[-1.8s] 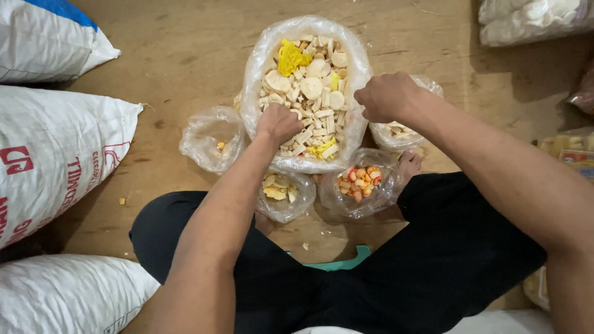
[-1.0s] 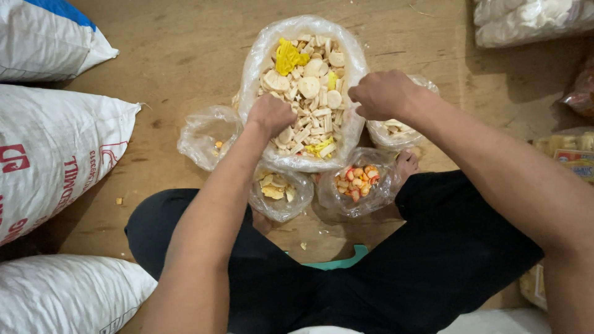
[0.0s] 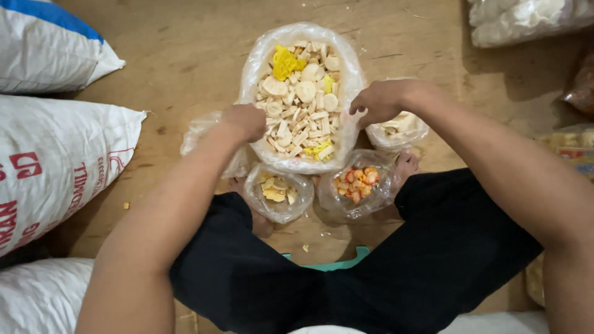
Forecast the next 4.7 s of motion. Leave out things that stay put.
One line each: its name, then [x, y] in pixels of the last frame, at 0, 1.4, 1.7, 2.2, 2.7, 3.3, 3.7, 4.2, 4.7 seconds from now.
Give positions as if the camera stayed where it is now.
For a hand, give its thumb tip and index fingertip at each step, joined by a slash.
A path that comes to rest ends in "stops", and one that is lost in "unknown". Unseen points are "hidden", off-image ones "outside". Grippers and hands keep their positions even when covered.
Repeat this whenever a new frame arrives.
small orange-red cracker: hidden hidden hidden [315, 110] [355, 165] hidden hidden hidden hidden
left hand: [262, 131]/[259, 131] [260, 111]/[264, 117] [261, 116]/[262, 122] [317, 116]/[311, 114] [301, 122]/[301, 78] [249, 116]/[237, 98] [249, 114]/[249, 98] [250, 106]/[250, 95] [241, 108]/[243, 102]
right hand: [359, 128]/[354, 116] [352, 135]/[348, 128] [352, 135]/[348, 128] [330, 128]/[330, 113] [367, 170]/[368, 166] [296, 118]/[288, 118] [281, 135]/[267, 118] [262, 105]/[262, 95] [250, 133]/[251, 126]

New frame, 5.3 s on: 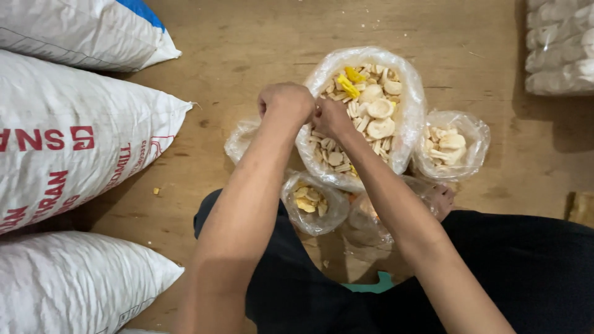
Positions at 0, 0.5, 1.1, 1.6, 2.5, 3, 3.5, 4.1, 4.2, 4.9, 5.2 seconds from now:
small orange cracker: hidden hidden hidden hidden [415, 143] [423, 154] hidden hidden hidden hidden hidden
orange-rimmed round cracker: hidden hidden hidden hidden hidden [411, 146] [412, 153] [419, 187] hidden hidden hidden
left hand: [299, 105]/[300, 106] [299, 102]/[304, 103] [303, 109]/[305, 100] [336, 122]/[331, 113] [408, 149]/[412, 144] [405, 150]/[410, 138] [414, 154]/[410, 143] [373, 139]/[374, 135] [347, 136]/[342, 126] [345, 138]/[343, 131] [400, 151]/[398, 147]
right hand: [314, 116]/[315, 114] [313, 121]/[315, 117] [313, 124]/[316, 122] [344, 109]/[337, 121] [424, 148]/[419, 144] [438, 155]/[432, 155] [417, 162]/[417, 170] [433, 195]/[426, 193] [446, 201]/[438, 195] [416, 172]/[414, 159] [405, 158]/[407, 149]

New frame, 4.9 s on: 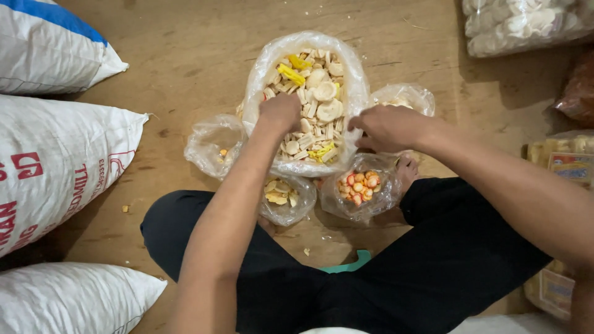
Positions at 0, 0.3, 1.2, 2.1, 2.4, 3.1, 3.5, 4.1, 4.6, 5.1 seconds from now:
small orange-red cracker: hidden hidden hidden hidden [294, 105] [320, 96] [353, 121] hidden hidden hidden
small orange-red cracker: hidden hidden hidden hidden hidden hidden hidden hidden [292, 99] [344, 108]
left hand: [296, 125]/[294, 119] [340, 127]/[339, 124] [268, 113]/[269, 117] [284, 112]/[287, 111] [287, 120]/[290, 115] [316, 108]/[314, 101] [315, 114]/[315, 107] [292, 106]/[287, 108] [290, 106]/[289, 109] [343, 110]/[338, 108]
right hand: [360, 146]/[359, 134] [346, 134]/[348, 125] [371, 152]/[370, 147] [369, 144]/[370, 135] [368, 142]/[367, 132] [342, 122]/[339, 100] [357, 129]/[358, 123] [375, 142]/[368, 132] [374, 145]/[370, 134] [343, 120]/[340, 98]

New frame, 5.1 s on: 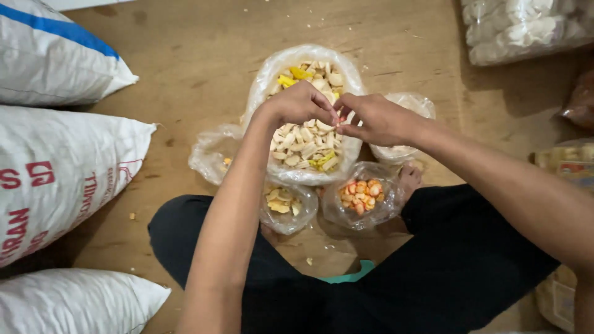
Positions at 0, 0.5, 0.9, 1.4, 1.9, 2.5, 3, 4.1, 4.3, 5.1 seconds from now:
small orange-red cracker: hidden hidden hidden hidden hidden [330, 138] [356, 179] hidden hidden hidden
left hand: [339, 122]/[334, 120] [273, 128]/[272, 122] [263, 122]/[261, 125] [266, 119]/[267, 120] [267, 119]/[268, 121] [329, 142]/[332, 141] [312, 160]/[304, 152] [276, 135]/[278, 129] [276, 135]/[278, 128] [286, 153]/[286, 151]
right hand: [339, 132]/[337, 111] [393, 181]/[377, 170] [378, 163]/[368, 154] [379, 163]/[369, 155] [377, 158]/[371, 147] [343, 143]/[344, 132] [363, 185]/[363, 181] [331, 147]/[330, 146] [330, 148]/[329, 147] [389, 117]/[400, 108]

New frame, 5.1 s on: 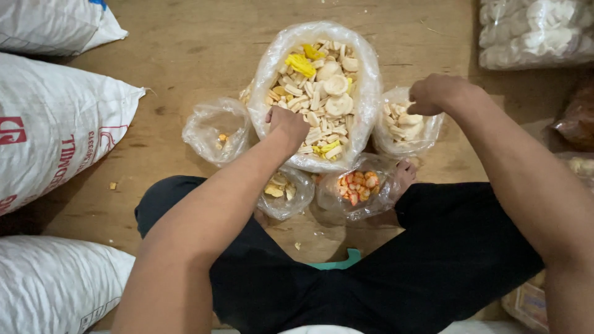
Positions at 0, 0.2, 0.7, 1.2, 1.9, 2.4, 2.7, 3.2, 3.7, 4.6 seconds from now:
left hand: [293, 136]/[293, 135] [292, 134]/[293, 136] [293, 130]/[291, 133] [301, 120]/[298, 121] [300, 126]/[303, 119] [294, 126]/[298, 127] [293, 123]/[296, 123] [327, 128]/[324, 117] [319, 137]/[319, 127] [354, 122]/[348, 111]
right hand: [404, 111]/[414, 103] [400, 110]/[404, 101] [377, 127]/[379, 118] [378, 127]/[372, 116] [400, 128]/[406, 115] [389, 124]/[385, 111] [386, 119]/[382, 107] [358, 128]/[348, 105] [399, 125]/[398, 109] [354, 129]/[362, 118]

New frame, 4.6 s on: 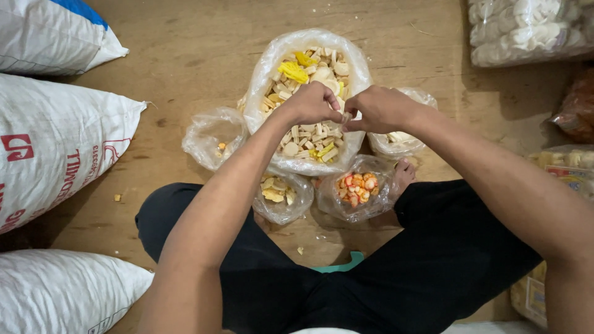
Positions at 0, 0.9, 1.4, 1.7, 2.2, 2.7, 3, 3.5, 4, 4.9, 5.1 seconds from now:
small plastic bag of white crackers: [402, 125] [402, 125] [402, 125] [397, 122] [406, 117] [411, 120] [420, 109] [411, 115] [403, 117] [411, 117] [411, 117]
left hand: [344, 124]/[338, 114] [350, 111]/[344, 102] [347, 116]/[343, 104] [389, 185]/[385, 164] [407, 133]/[401, 121] [409, 122]/[392, 104] [405, 126]/[393, 96] [391, 134]/[386, 104] [395, 145]/[396, 112] [252, 124]/[258, 106] [255, 133]/[261, 116]
right hand: [345, 131]/[352, 120] [350, 124]/[358, 116] [384, 130]/[393, 120] [419, 120]/[419, 98] [425, 117]/[421, 117] [436, 118]/[438, 115] [457, 111]/[441, 92] [451, 118]/[423, 107] [423, 117]/[410, 102] [329, 152]/[318, 149] [332, 151]/[329, 149]

